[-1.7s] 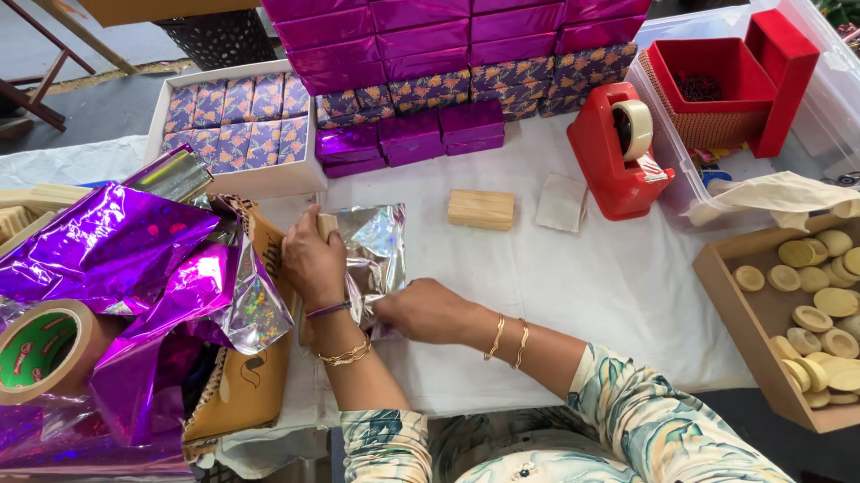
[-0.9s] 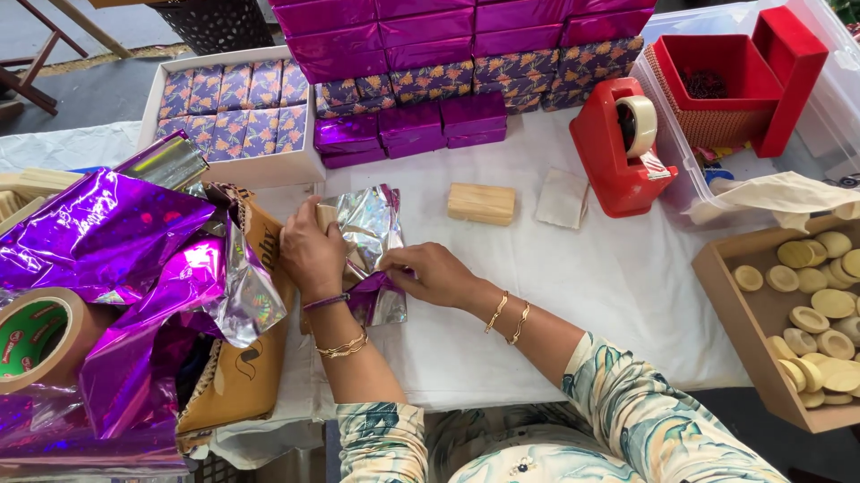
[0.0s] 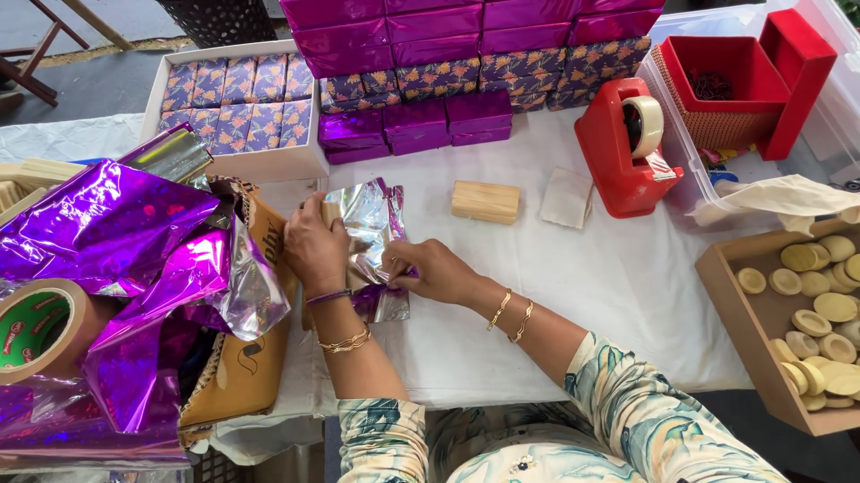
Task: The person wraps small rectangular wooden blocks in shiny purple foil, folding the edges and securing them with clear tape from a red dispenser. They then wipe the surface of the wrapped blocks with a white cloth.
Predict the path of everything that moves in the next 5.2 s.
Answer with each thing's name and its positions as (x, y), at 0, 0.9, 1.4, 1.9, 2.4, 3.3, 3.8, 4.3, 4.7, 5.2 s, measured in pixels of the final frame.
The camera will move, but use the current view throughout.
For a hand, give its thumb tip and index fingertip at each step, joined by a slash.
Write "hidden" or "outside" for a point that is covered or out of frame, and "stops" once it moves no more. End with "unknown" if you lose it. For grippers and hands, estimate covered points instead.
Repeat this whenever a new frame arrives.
rectangular wooden block: (485, 203) (485, 203) (485, 203) (485, 203) hidden hidden (529, 195) (561, 142) (521, 169) (506, 212)
rectangular wooden block: (329, 213) (330, 218) (329, 239) (326, 227) (324, 218) (329, 228) (334, 240) stops
purple and silver foil sheet: (367, 239) (393, 229) (435, 206) (508, 211) (491, 238) (491, 238) (448, 229) (467, 254) (493, 235) (486, 198)
purple and silver foil sheet: hidden (369, 229) (438, 223) (387, 224) (388, 278) (377, 267) (416, 267) stops
left hand: (338, 222)/(319, 195) (327, 235)/(324, 202) (442, 229)/(402, 158) (333, 189)/(316, 172) (361, 241)/(330, 220) (346, 238)/(316, 219) (514, 299)/(482, 235) (490, 280)/(484, 250) (474, 216)/(457, 183) (426, 190)/(425, 169)
right hand: (394, 283)/(389, 267) (411, 228)/(407, 225) (452, 187)/(455, 192) (525, 151)/(538, 144) (429, 230)/(413, 218) (381, 251)/(373, 224) (522, 214)/(508, 174) (537, 179)/(551, 146) (501, 205)/(486, 175) (498, 239)/(493, 197)

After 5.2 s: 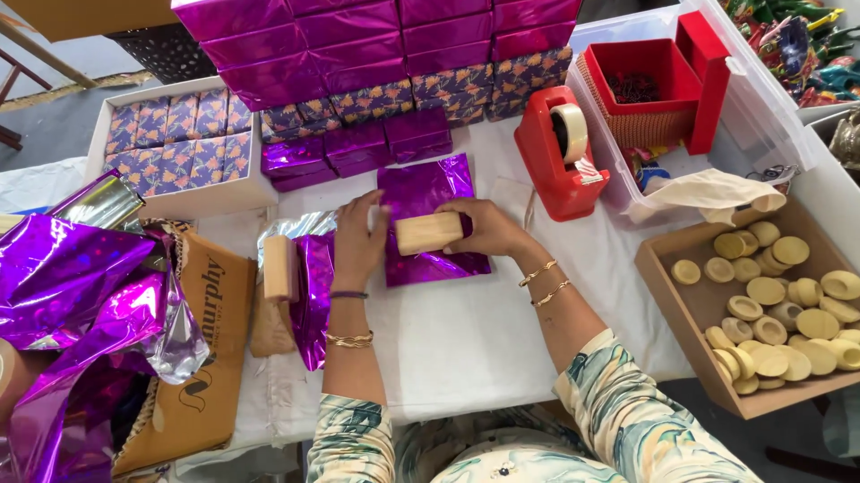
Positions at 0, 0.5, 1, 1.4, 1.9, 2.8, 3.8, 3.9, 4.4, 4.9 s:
rectangular wooden block: (430, 232) (427, 238) (430, 230) (440, 228) (444, 220) (435, 228) hidden hidden (420, 241) (421, 239)
purple and silver foil sheet: (431, 215) (433, 209) (438, 210) (440, 201) (437, 195) (426, 210) (425, 205) (423, 201) (414, 205) (413, 206)
left hand: (374, 211)/(371, 190) (430, 253)/(424, 209) (433, 247)/(426, 206) (446, 250)/(434, 214) (428, 235)/(421, 227) (418, 224)/(416, 220) (437, 257)/(431, 220) (436, 255)/(429, 216) (430, 242)/(427, 233) (430, 250)/(429, 237)
right hand: (446, 253)/(438, 213) (455, 254)/(440, 205) (473, 267)/(458, 195) (487, 261)/(461, 218) (457, 240)/(452, 198) (450, 215)/(460, 216) (455, 255)/(446, 215) (454, 249)/(446, 212) (450, 259)/(442, 221) (447, 240)/(441, 227)

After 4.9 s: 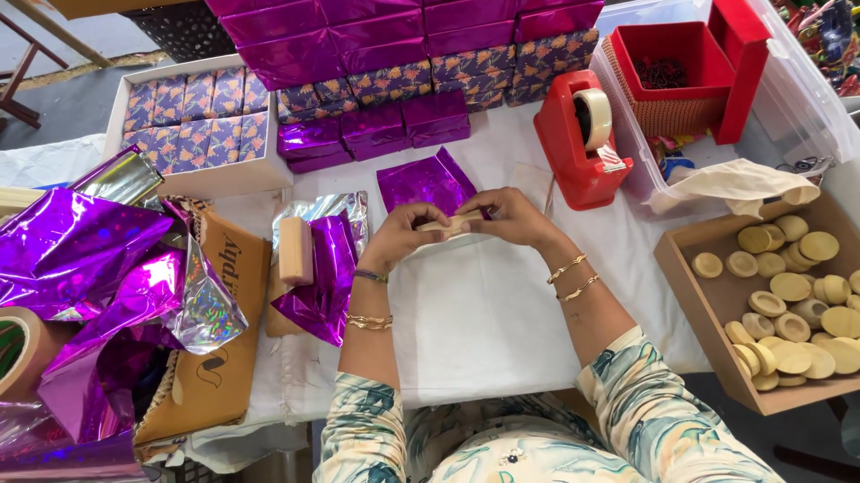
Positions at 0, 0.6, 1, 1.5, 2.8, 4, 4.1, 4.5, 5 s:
rectangular wooden block: (450, 225) (461, 226) (459, 226) (459, 226) (457, 228) (433, 234) (433, 235) (446, 234) (448, 233)
purple and silver foil sheet: (430, 195) (439, 197) (438, 198) (439, 197) (447, 197) (433, 196) (433, 197) (438, 200) (438, 203)
piece of clear tape: hidden hidden (619, 142) (616, 163) (622, 171) (447, 231) (446, 232) hidden hidden
left hand: (447, 239)/(446, 226) (450, 239)/(449, 228) (448, 239)/(447, 229) (448, 239)/(447, 229) (448, 239)/(445, 227) (443, 245)/(442, 231) (443, 246)/(443, 233) (443, 247)/(444, 234) (415, 205)/(407, 200)
right hand: (464, 230)/(458, 217) (619, 152)/(628, 153) (632, 140)/(633, 150) (626, 173)/(654, 145) (626, 180)/(659, 146) (454, 239)/(445, 210) (455, 241)/(445, 209) (453, 232)/(453, 192) (466, 205)/(472, 179)

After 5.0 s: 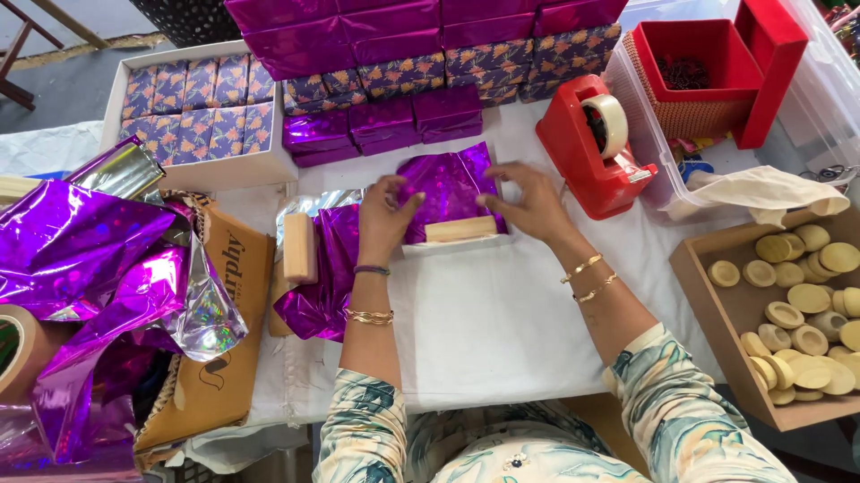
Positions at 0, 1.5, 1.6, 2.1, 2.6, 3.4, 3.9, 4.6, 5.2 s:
purple and silver foil sheet: (450, 197) (453, 238) (454, 229) (460, 215) (466, 211) (467, 208) (472, 217) (490, 224) (487, 225)
left hand: (426, 199)/(417, 193) (426, 241)/(426, 231) (411, 236)/(423, 225) (431, 221)/(431, 205) (451, 242)/(452, 208) (449, 213)/(449, 210) (456, 227)/(450, 205) (457, 238)/(458, 222) (457, 241)/(456, 223)
right hand: (479, 202)/(487, 174) (485, 252)/(477, 201) (486, 242)/(480, 215) (495, 207)/(488, 196) (510, 209)/(504, 206) (486, 218)/(483, 207) (488, 225)/(487, 202) (647, 164)/(655, 161) (636, 157)/(640, 158)

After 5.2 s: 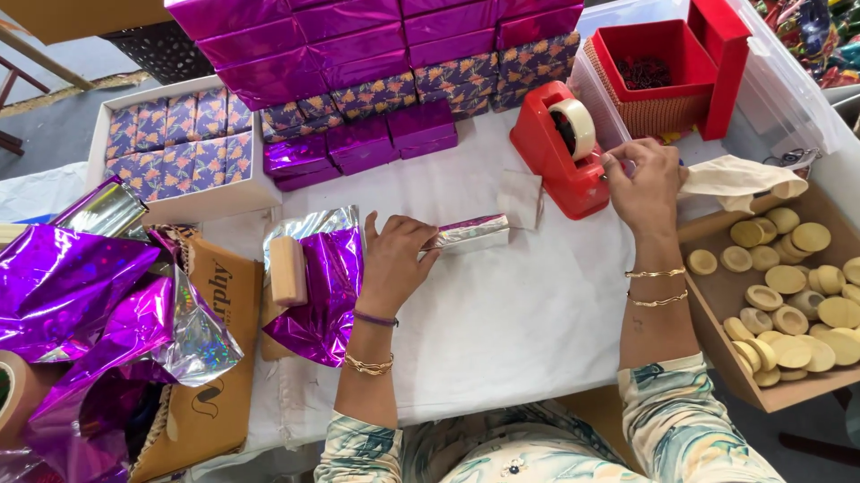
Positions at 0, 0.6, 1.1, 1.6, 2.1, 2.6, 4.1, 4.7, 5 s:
purple and silver foil sheet: (466, 235) (467, 233) (467, 228) (444, 227) (444, 222) (456, 216) (458, 228) stops
piece of clear tape: hidden (604, 166) (605, 180) (455, 210) (451, 214) hidden hidden hidden hidden
left hand: (438, 253)/(436, 235) (437, 252)/(435, 233) (439, 252)/(437, 233) (439, 244)/(436, 227) (438, 243)/(433, 226) (437, 242)/(431, 228) (458, 237)/(454, 214) (452, 234)/(443, 197) (423, 228)/(411, 189)
right hand: (604, 159)/(609, 160) (618, 177)/(647, 149) (594, 190)/(622, 169) (454, 214)/(462, 187) (455, 211)/(472, 181) (484, 232)/(470, 202) (461, 250)/(459, 217) (467, 230)/(457, 221) (467, 224)/(458, 222)

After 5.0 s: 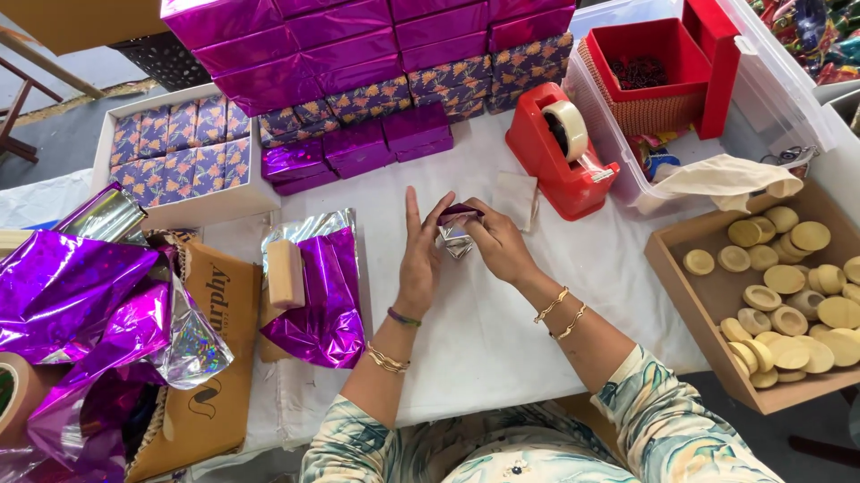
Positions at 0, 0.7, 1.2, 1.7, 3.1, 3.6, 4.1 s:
piece of clear tape: hidden hidden hidden hidden (594, 159) (603, 163) (611, 176)
left hand: (420, 225)/(409, 186) (453, 226)/(442, 203) (455, 232)/(454, 215) (455, 233)/(455, 215) (454, 228)/(452, 219) stops
right hand: (463, 221)/(456, 218) (456, 226)/(464, 220) (468, 227)/(457, 212) (468, 230)/(466, 216) (603, 167)/(609, 162) (611, 166)/(644, 142) (615, 182)/(638, 156)

